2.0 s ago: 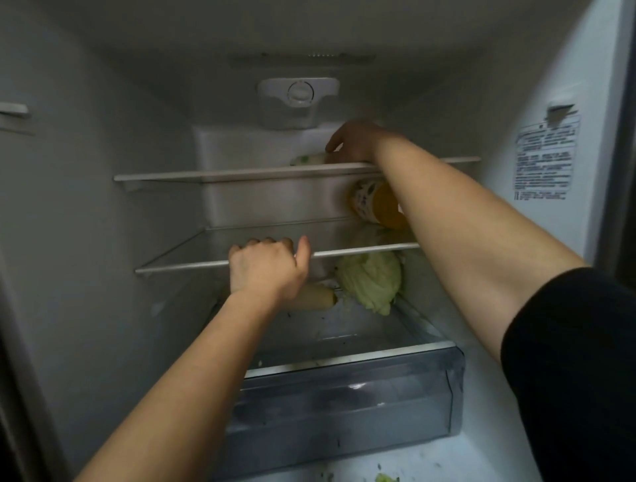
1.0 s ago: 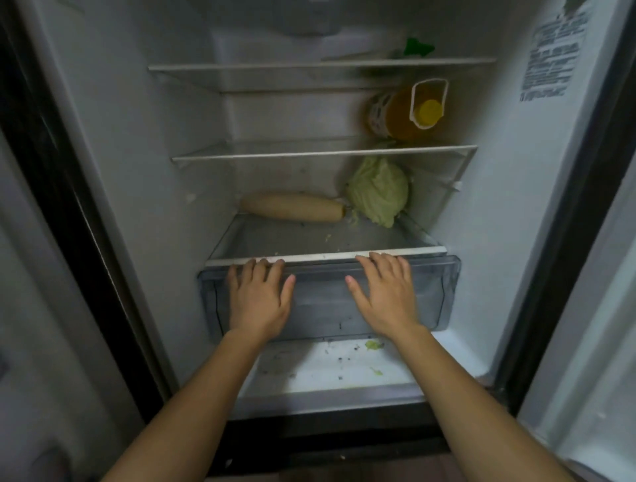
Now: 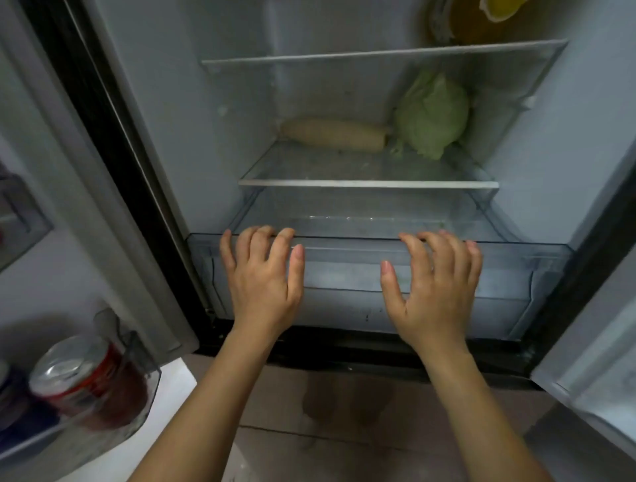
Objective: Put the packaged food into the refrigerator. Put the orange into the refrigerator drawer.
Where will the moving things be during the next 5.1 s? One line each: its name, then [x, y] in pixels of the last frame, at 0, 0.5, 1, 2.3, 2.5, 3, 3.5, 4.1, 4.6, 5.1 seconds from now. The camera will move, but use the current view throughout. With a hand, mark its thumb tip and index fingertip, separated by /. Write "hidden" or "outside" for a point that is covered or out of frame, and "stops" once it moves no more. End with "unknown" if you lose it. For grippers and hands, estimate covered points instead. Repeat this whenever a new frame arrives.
left hand: [292, 244]/[284, 233] [246, 333]/[230, 286] unknown
right hand: [392, 257]/[412, 235] [354, 307]/[381, 262] outside outside outside outside outside outside unknown

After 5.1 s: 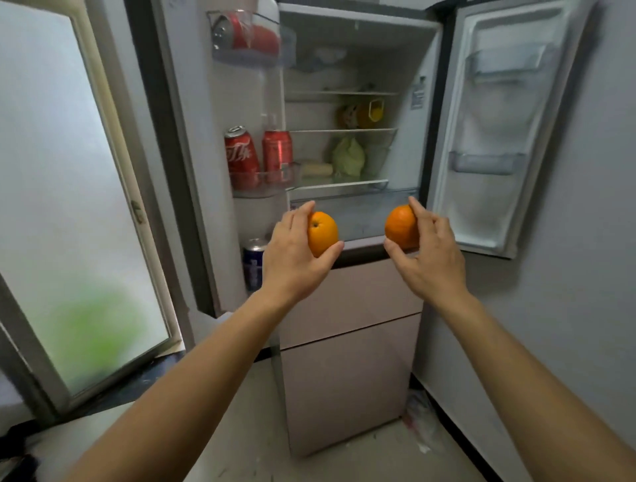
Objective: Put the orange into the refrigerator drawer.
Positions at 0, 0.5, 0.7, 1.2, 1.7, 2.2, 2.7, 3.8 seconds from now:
yellowish orange: [321, 233] [347, 185] [348, 168] [335, 179] [319, 224] [321, 231] [321, 231] hidden
orange: [401, 226] [404, 179] [394, 165] [374, 166] [351, 206] [348, 215] [348, 215] hidden
left hand: [343, 243]/[312, 201] [368, 184]/[347, 162] [364, 166]/[345, 149] [350, 176]/[338, 164] [335, 212]/[329, 206] [336, 196]/[331, 193] [337, 154]/[323, 141] [252, 324]/[203, 315]
right hand: [386, 240]/[415, 197] [393, 189]/[412, 159] [384, 174]/[401, 146] [366, 173]/[375, 158] [351, 210]/[345, 205] [345, 201]/[338, 197] [365, 165]/[371, 146] [284, 267]/[282, 226]

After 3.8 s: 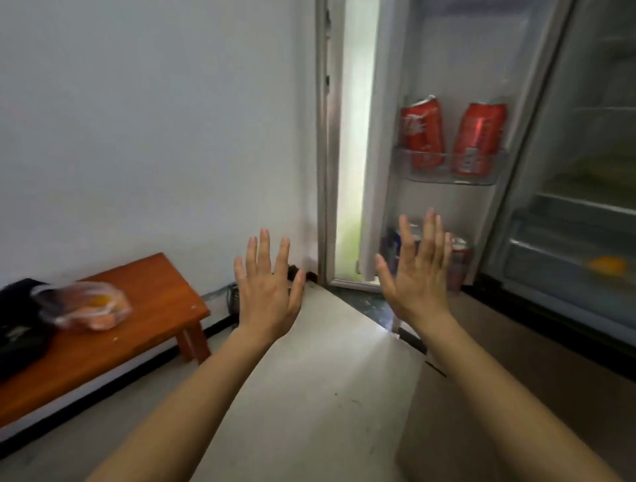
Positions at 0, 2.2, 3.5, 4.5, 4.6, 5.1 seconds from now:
orange: hidden [87, 316] [124, 170] [371, 211] [419, 213] outside
orange: hidden [114, 308] [176, 182] [507, 274] [579, 284] outside
left hand: [300, 271]/[282, 242] [80, 320]/[71, 317] [132, 176]/[127, 160] [389, 237]/[399, 184] [442, 240]/[449, 185] outside
right hand: [380, 257]/[407, 218] [115, 309]/[121, 301] [170, 190]/[183, 172] [475, 282]/[561, 244] [539, 290]/outside outside

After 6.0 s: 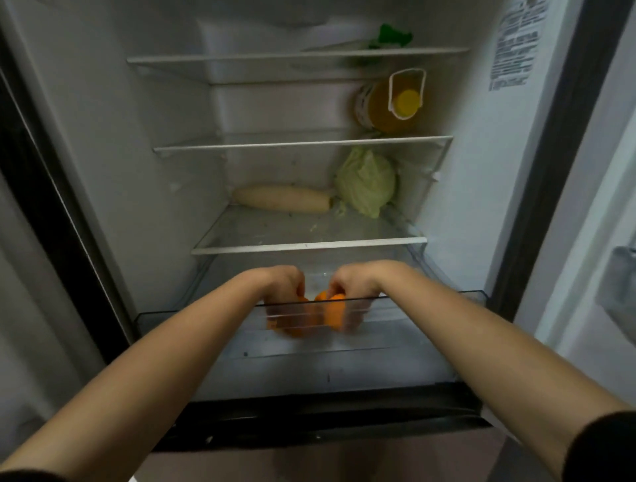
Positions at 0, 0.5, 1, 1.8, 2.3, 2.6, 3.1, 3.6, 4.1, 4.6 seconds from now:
orange: [300, 317] [299, 333] stops
orange: [339, 311] [338, 327] stops
left hand: [302, 307]/[297, 298] [297, 313]/[304, 303] [240, 242]/[216, 210] unknown
right hand: [344, 328]/[338, 313] [336, 324]/[325, 301] [312, 230]/[325, 196] unknown

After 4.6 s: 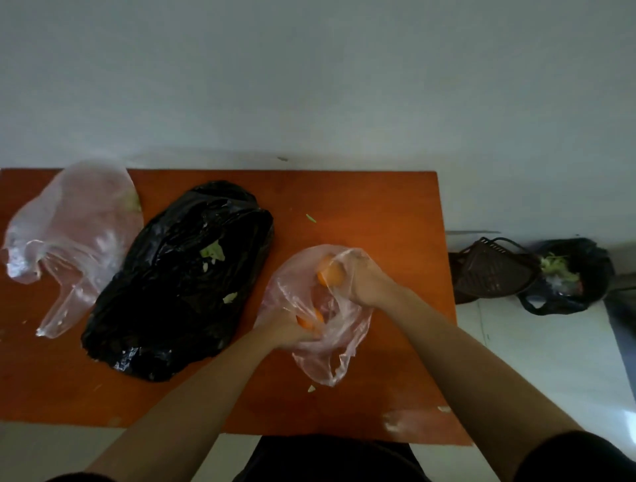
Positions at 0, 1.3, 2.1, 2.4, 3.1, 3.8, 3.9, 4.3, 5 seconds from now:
orange: [310, 321] [304, 389] hidden hidden hidden hidden hidden hidden hidden
orange: [331, 272] [390, 421] hidden hidden hidden hidden hidden hidden hidden
small clear plastic bag: [318, 310] [278, 357] hidden hidden hidden hidden hidden hidden hidden
left hand: [328, 336]/[304, 329] [332, 391]/[312, 377] unknown
right hand: [349, 277]/[342, 277] [362, 435]/[410, 378] unknown

